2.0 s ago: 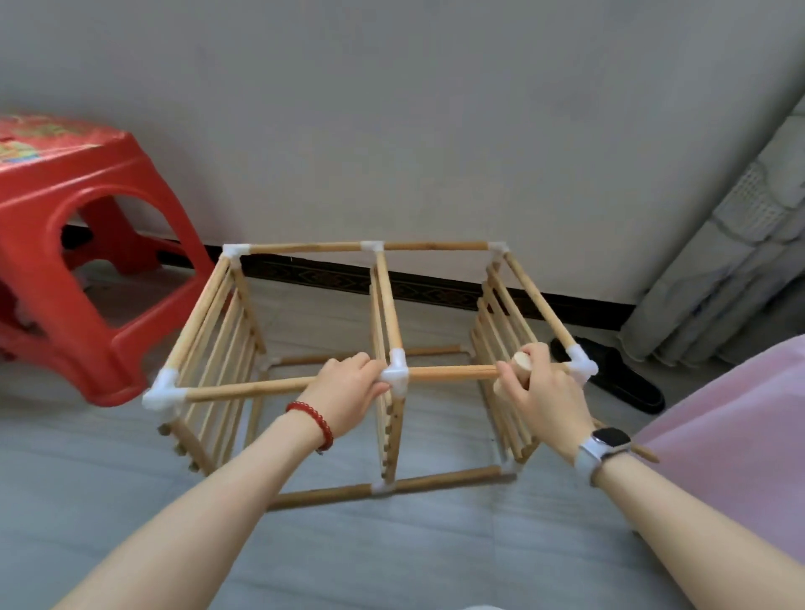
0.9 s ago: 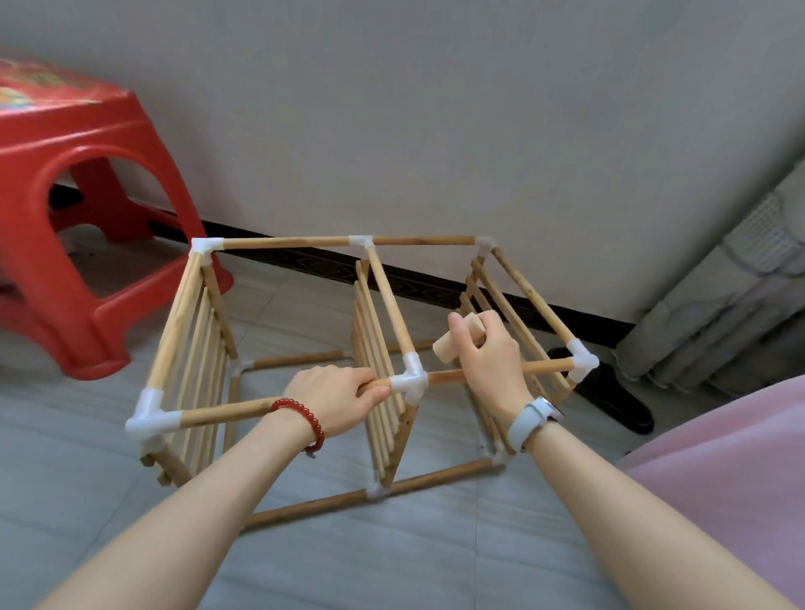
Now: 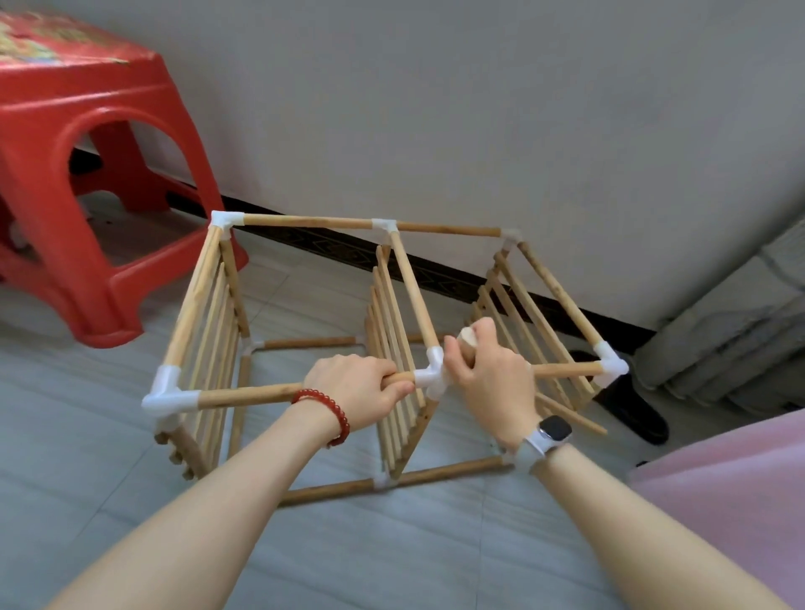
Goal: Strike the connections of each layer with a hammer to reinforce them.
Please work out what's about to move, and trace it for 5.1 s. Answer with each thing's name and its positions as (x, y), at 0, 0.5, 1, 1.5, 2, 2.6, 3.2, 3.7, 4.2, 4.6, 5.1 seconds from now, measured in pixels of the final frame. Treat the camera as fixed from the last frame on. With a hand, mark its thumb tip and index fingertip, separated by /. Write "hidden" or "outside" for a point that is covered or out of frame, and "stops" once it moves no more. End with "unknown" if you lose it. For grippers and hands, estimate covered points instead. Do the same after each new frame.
three-tier wooden slatted shelf: (395, 362) (397, 360) (395, 360) (404, 358) (405, 360) (403, 353) (391, 370) (388, 363) (433, 363) (440, 366) (447, 365)
small wooden mallet: (468, 342) (474, 310) (497, 287) (586, 385) (578, 394) (457, 332) (462, 354) (508, 372) (565, 427) (586, 399) (607, 426)
left hand: (413, 371)/(385, 390) (415, 374)/(386, 392) (413, 374)/(382, 393) (411, 371)/(384, 392) (411, 371)/(388, 389) (373, 381)/(376, 369) (257, 425)/(228, 433) (411, 462)/(375, 467) (455, 448)/(440, 444) (501, 445)/(479, 440) (517, 446)/(494, 441)
right hand: (440, 341)/(459, 342) (453, 295)/(474, 301) (495, 260)/(505, 285) (471, 375)/(458, 359) (460, 375)/(456, 362) (437, 333)/(450, 334) (442, 357)/(449, 345) (491, 364)/(490, 373) (553, 415)/(560, 410) (564, 395)/(575, 382) (582, 422)/(596, 419)

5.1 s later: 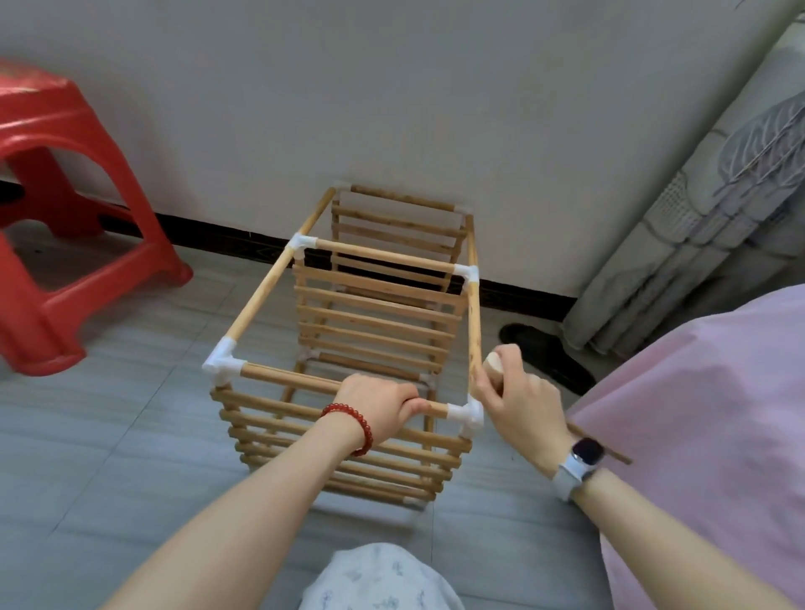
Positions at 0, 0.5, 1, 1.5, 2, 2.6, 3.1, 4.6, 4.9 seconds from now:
three-tier wooden slatted shelf: (369, 340) (368, 337) (377, 310) (379, 289) (376, 288) (373, 311) (365, 337) (243, 251) (182, 294)
small wooden mallet: (493, 367) (549, 329) (503, 273) (476, 243) (491, 240) (471, 282) (418, 373) (309, 131) (268, 96)
left hand: (428, 397)/(415, 399) (431, 395)/(416, 400) (422, 295)/(423, 282) (429, 264)/(430, 256) (429, 263)/(431, 256) (388, 343)/(387, 332) (293, 381)/(283, 373) (95, 32)/(130, 25) outside/(27, 101)
right hand: (473, 367)/(486, 364) (529, 324)/(541, 324) (488, 267)/(501, 273) (467, 230)/(478, 231) (481, 237)/(490, 241) (460, 279)/(470, 279) (398, 375)/(416, 370) (286, 106)/(308, 118) (234, 78)/(270, 108)

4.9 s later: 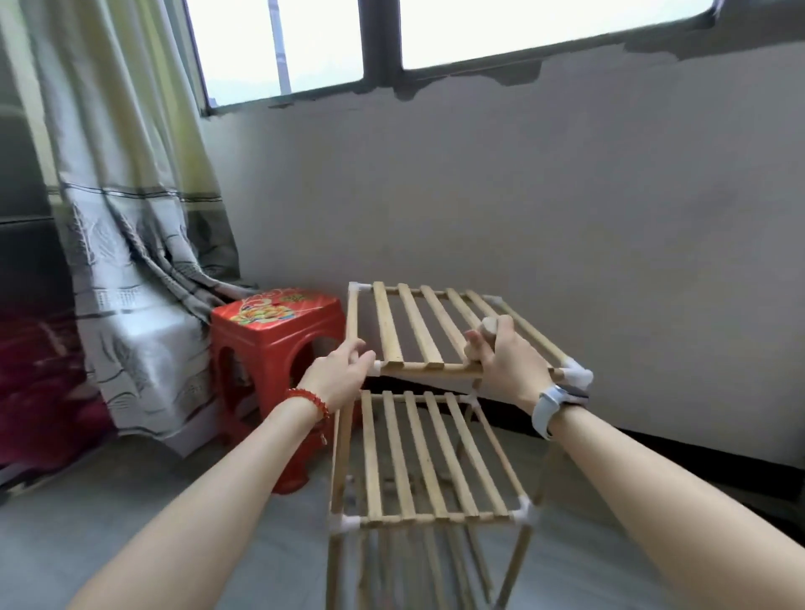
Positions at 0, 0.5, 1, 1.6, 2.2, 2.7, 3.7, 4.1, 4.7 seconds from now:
three-tier wooden slatted shelf: (430, 447) (440, 479) (486, 459) (484, 462) (489, 452) (514, 458) (564, 474) (567, 475) (556, 473)
small wooden mallet: (485, 332) (536, 354) (675, 331) (640, 390) (539, 410) (650, 378) (793, 395) (756, 395) (630, 400)
left hand: (369, 348)/(370, 342) (499, 430)/(495, 404) (561, 413)/(562, 397) (562, 421)/(563, 405) (380, 394)/(387, 359) (532, 461)/(541, 408) (660, 433)/(627, 421) (627, 427)/(631, 373) (461, 418)/(460, 401)
right hand: (471, 327)/(484, 336) (520, 349)/(527, 348) (656, 321)/(674, 321) (635, 356)/(641, 349) (519, 407)/(525, 397) (632, 377)/(644, 372) (753, 396)/(786, 399) (728, 395)/(751, 404) (610, 395)/(622, 398)

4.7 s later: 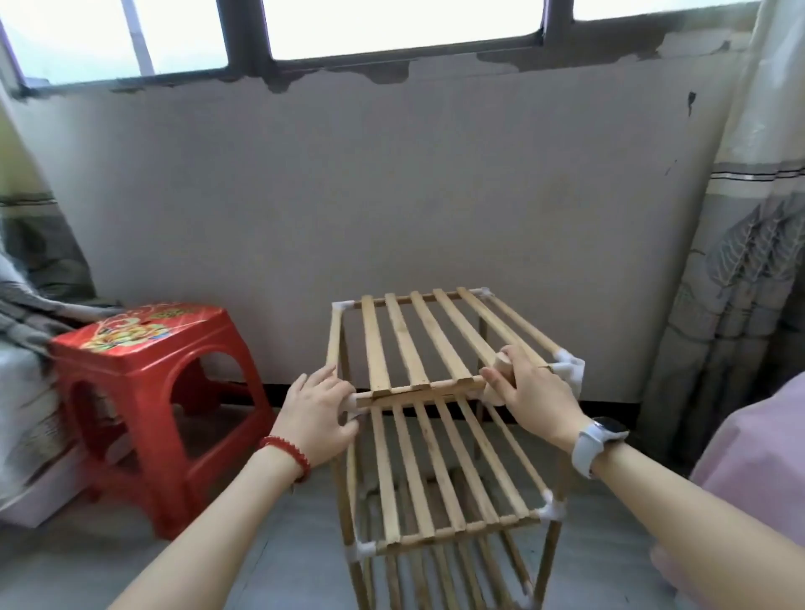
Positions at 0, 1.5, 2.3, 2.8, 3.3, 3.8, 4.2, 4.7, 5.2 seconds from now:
three-tier wooden slatted shelf: (447, 447) (441, 449) (457, 462) (443, 450) (336, 455) (339, 439) (345, 443) (361, 440) (361, 440)
small wooden mallet: (501, 369) (620, 330) (446, 381) (470, 374) (461, 343) (448, 355) (442, 361) (241, 373) (79, 481)
left hand: (357, 412)/(356, 395) (551, 407)/(553, 348) (330, 410)/(352, 372) (371, 424)/(363, 421) (406, 432)/(398, 363) (439, 403)/(393, 335) (397, 403)/(389, 350) (223, 455)/(242, 438) outside
right hand: (485, 366)/(495, 367) (623, 306)/(636, 302) (425, 385)/(437, 373) (453, 370)/(469, 364) (444, 341)/(457, 342) (426, 362)/(441, 357) (422, 365)/(435, 363) (188, 324)/(192, 338) outside

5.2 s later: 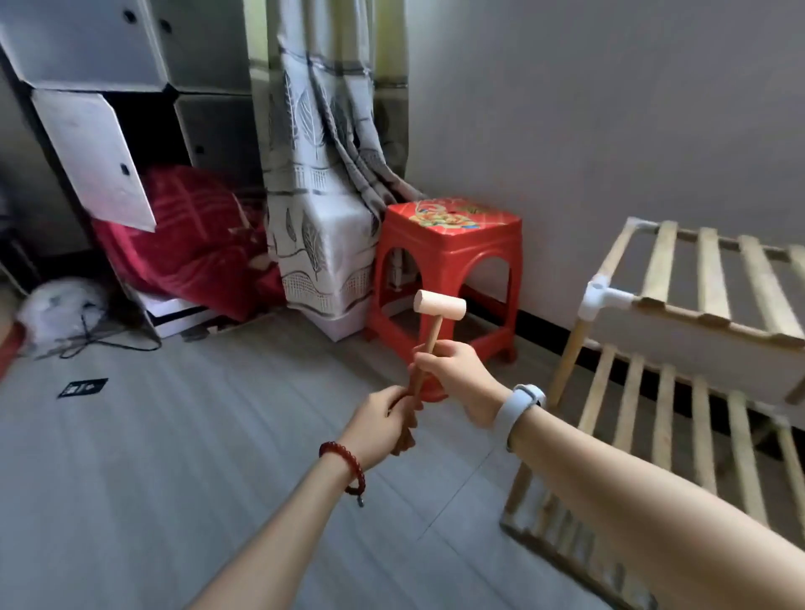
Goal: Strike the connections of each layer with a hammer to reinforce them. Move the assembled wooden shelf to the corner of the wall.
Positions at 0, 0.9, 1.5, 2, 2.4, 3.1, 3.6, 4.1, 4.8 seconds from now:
three-tier wooden slatted shelf: (686, 415) (686, 415) (686, 415) (686, 415) (754, 447) (639, 444) (561, 472) (554, 410) (673, 481)
small wooden mallet: (434, 330) (438, 273) (450, 222) (449, 229) stops
left hand: (406, 396)/(418, 412) (398, 298)/(398, 304) (436, 242)/(442, 233) (452, 234)/(456, 231) (532, 256)/(532, 262) (588, 318)/(589, 322) (662, 354)/(664, 348) (646, 300)/(649, 305) (537, 274)/(536, 284)
right hand: (415, 355)/(409, 356) (445, 280)/(441, 286) (464, 229)/(460, 231) (517, 223)/(519, 226) (612, 257)/(649, 243) outside (781, 375)/(777, 377) (616, 339)/(613, 345) (729, 357)/(717, 369)

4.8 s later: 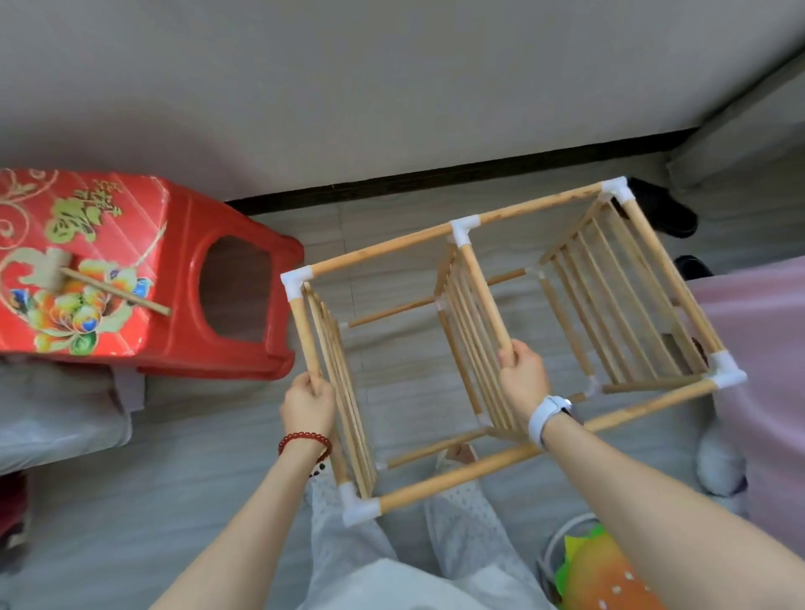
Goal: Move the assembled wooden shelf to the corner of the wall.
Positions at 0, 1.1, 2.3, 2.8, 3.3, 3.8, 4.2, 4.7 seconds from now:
three-tier wooden slatted shelf: (484, 346) (382, 337) (395, 360) (334, 556) outside outside outside outside
left hand: (319, 380)/(323, 377) (540, 331)/(519, 318) (280, 356)/(194, 307) outside outside unknown
right hand: (506, 353)/(500, 356) (573, 388)/(550, 381) (545, 338)/(561, 281) (491, 466)/(448, 384) outside unknown

